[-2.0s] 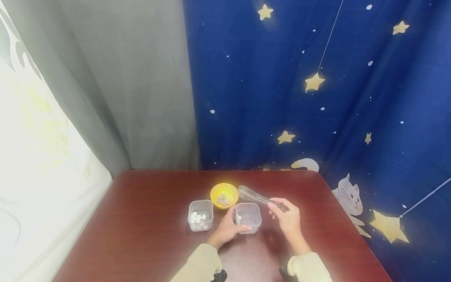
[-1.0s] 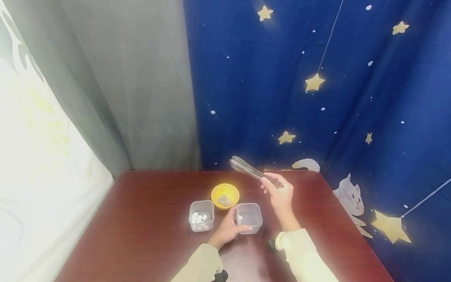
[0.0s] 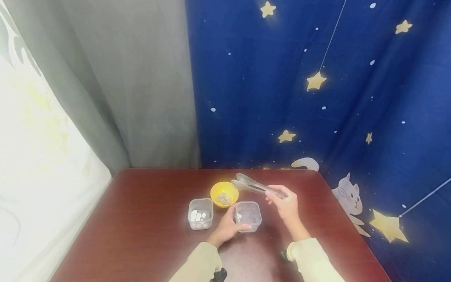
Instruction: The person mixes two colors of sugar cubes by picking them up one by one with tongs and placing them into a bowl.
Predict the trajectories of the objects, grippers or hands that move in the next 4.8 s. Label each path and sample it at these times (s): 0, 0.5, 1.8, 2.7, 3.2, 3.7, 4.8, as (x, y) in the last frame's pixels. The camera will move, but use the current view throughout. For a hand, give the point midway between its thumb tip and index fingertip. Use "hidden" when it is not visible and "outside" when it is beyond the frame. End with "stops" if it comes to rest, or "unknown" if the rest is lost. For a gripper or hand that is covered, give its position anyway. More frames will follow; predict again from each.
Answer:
metal tongs: (258, 186) (267, 204) (259, 214) (261, 211) (265, 209) (266, 204) (256, 174)
right hand: (264, 190) (271, 206) (259, 212) (263, 212) (269, 212) (271, 208) (262, 178)

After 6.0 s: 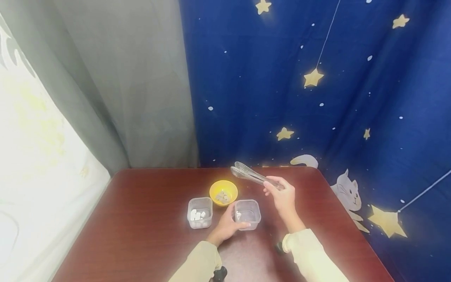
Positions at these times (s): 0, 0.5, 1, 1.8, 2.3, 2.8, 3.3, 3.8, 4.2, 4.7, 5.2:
metal tongs: (256, 176) (258, 186) (254, 191) (248, 195) (245, 197) (243, 198) (238, 201) (232, 204) (227, 204) (222, 203) (218, 203)
left hand: (241, 213) (241, 213) (235, 215) (226, 225) (221, 230) (212, 234) (205, 235) (195, 232) (188, 231) (184, 220) (187, 208)
right hand: (262, 180) (262, 190) (258, 195) (252, 198) (251, 200) (248, 201) (242, 203) (236, 206) (233, 207) (227, 205) (221, 203)

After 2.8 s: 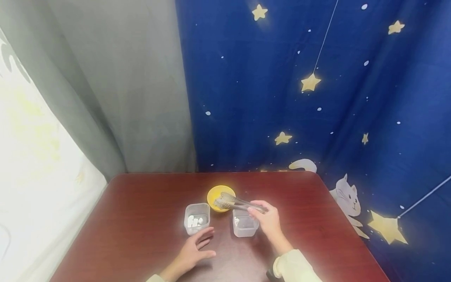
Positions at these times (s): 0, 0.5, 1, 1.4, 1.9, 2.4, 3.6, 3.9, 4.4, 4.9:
metal tongs: (240, 204) (236, 207) (229, 210) (225, 210) (220, 209) (215, 209) (215, 207) (214, 208) (210, 212) (206, 211)
left hand: (209, 241) (202, 242) (192, 239) (185, 237) (181, 226) (184, 214) (192, 212) stops
right hand: (246, 207) (240, 209) (234, 212) (230, 213) (224, 210) (219, 209) (218, 209) (218, 209) (210, 212) (205, 212)

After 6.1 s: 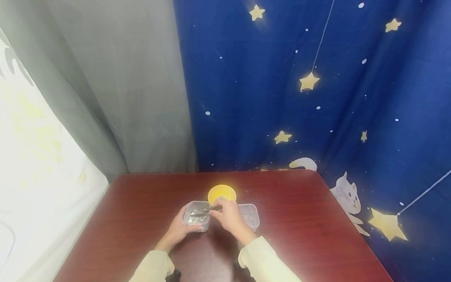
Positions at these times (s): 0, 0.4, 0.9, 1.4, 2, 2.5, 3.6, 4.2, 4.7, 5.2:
metal tongs: (206, 210) (207, 211) (209, 210) (214, 208) (219, 195) (226, 185) (235, 177) (218, 196) (214, 204) (209, 209)
white sugar cube: hidden hidden hidden hidden (201, 192) (207, 176) (218, 207) stops
right hand: (206, 211) (206, 211) (209, 209) (216, 209) (224, 199) (231, 190) (240, 183) (222, 199) (214, 205) (211, 209)

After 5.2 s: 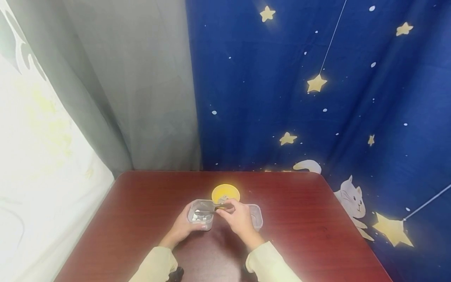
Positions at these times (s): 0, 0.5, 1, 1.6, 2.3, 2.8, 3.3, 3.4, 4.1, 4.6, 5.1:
metal tongs: (214, 208) (213, 206) (212, 208) (213, 207) (219, 200) (222, 190) (230, 178) (232, 176) (237, 175) (232, 182) (223, 191)
white sugar cube: hidden hidden hidden hidden (203, 200) (203, 187) (210, 172) (212, 169) (221, 205) stops
right hand: (215, 208) (213, 205) (211, 207) (213, 206) (222, 199) (226, 190) (234, 180) (236, 178) (242, 178) (235, 184) (227, 192)

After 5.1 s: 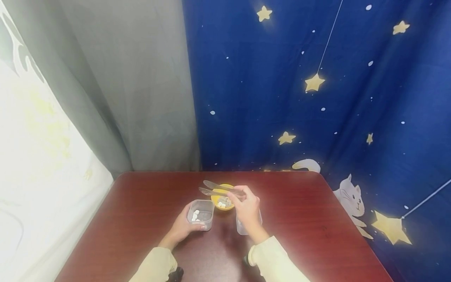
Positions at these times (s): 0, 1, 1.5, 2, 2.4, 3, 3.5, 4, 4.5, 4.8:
metal tongs: (222, 190) (215, 203) (213, 206) (212, 208) (212, 209) (214, 206) (218, 200) (221, 192) (229, 185) (232, 184)
white sugar cube: hidden hidden hidden hidden hidden hidden (201, 199) (203, 188) (210, 177) (214, 176)
right hand: (226, 192) (216, 203) (212, 206) (210, 208) (210, 208) (214, 205) (219, 200) (224, 194) (233, 187) (236, 186)

